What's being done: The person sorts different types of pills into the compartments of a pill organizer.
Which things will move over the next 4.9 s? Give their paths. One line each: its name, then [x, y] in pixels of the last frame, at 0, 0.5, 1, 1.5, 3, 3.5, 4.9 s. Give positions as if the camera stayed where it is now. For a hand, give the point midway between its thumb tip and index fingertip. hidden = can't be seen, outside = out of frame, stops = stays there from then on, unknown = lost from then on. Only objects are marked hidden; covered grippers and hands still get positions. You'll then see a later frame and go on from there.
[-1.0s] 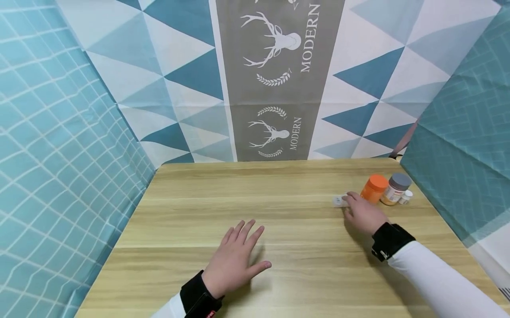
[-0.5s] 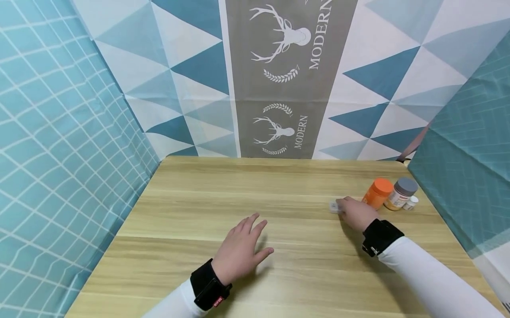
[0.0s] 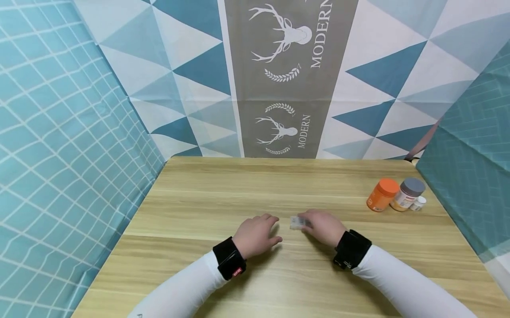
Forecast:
orange pill bottle: [381, 198] [381, 198] [381, 198] [381, 198] [381, 198] [374, 197] [291, 226]
orange bottle cap: [389, 186] [389, 186] [389, 186] [389, 186] [389, 186] [382, 186] [298, 218]
left hand: [276, 232] [280, 229] [281, 229] [283, 217] [284, 223] [274, 231] [294, 226]
right hand: [297, 225] [288, 226] [288, 227] [288, 227] [290, 224] [370, 183] [284, 217]

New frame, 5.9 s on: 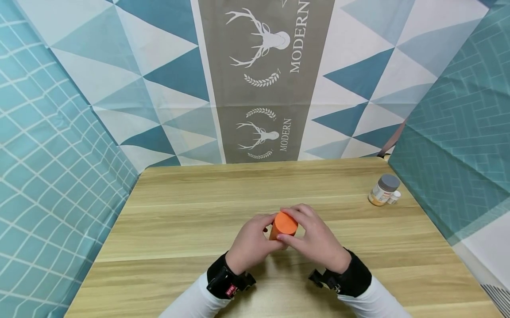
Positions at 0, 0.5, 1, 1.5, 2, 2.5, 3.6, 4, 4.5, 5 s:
orange bottle cap: [286, 223] [286, 222] [289, 225] [288, 224] [289, 225] [289, 224] [287, 226] [288, 227] [287, 227] [312, 202]
right hand: [275, 225] [277, 221] [279, 226] [275, 229] [276, 223] [278, 223] [277, 228] [276, 225] [277, 227] [305, 202]

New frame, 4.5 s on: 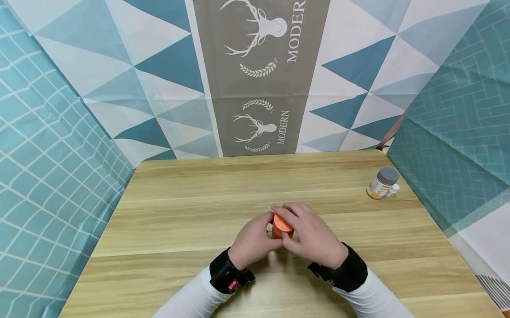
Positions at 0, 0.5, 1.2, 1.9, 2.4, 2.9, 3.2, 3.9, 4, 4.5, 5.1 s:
orange pill bottle: [280, 231] [279, 226] [276, 225] [253, 217] [254, 216] [257, 219] [259, 220] [262, 219] [262, 219] [265, 218] [268, 217]
orange bottle cap: [284, 222] [310, 196] [320, 208] [320, 208] [324, 212] stops
left hand: [281, 231] [280, 226] [276, 223] [253, 218] [252, 219] [256, 222] [256, 222] [258, 222] stops
right hand: [273, 222] [302, 196] [315, 211] [310, 209] [278, 223] stops

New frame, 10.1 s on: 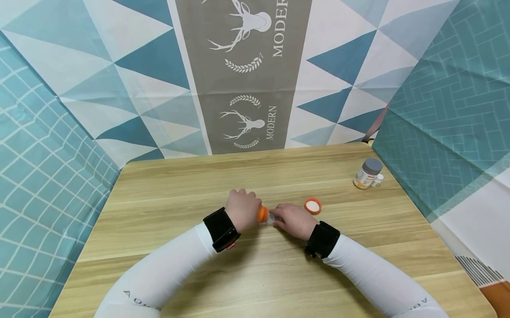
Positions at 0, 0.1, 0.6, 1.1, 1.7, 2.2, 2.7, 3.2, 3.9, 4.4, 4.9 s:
clear plastic pill organizer: [271, 218] [271, 218] [270, 219] [267, 222] [253, 216] stops
orange pill bottle: [261, 214] [260, 214] [253, 216] [248, 216] [253, 225] [267, 231] stops
orange bottle cap: [312, 206] [312, 206] [312, 206] [312, 206] [306, 206] [310, 207] [297, 209] [272, 217] stops
left hand: [251, 217] [250, 217] [247, 220] [245, 220] [252, 227] [266, 234] [268, 232] stops
right hand: [266, 220] [266, 220] [267, 220] [266, 220] [293, 204] [304, 208] [288, 208] [273, 227] [261, 224] [259, 220] [262, 226]

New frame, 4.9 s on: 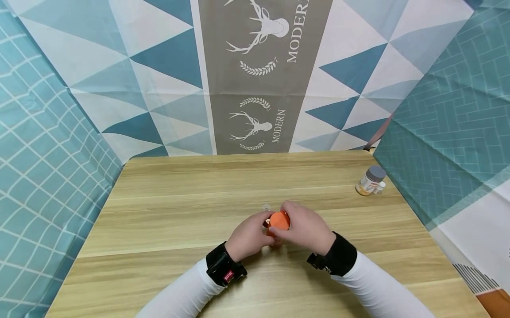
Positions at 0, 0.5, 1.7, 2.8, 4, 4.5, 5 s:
orange pill bottle: [275, 230] [276, 232] [278, 232] [277, 232] [277, 232] [293, 233] [343, 198]
orange bottle cap: [279, 221] [278, 223] [282, 223] [281, 222] [281, 222] [298, 220] [350, 188]
left hand: [278, 233] [278, 230] [279, 228] [279, 229] [279, 229] [278, 226] [272, 214]
right hand: [272, 227] [271, 229] [271, 226] [272, 226] [272, 228] [290, 224] [343, 189]

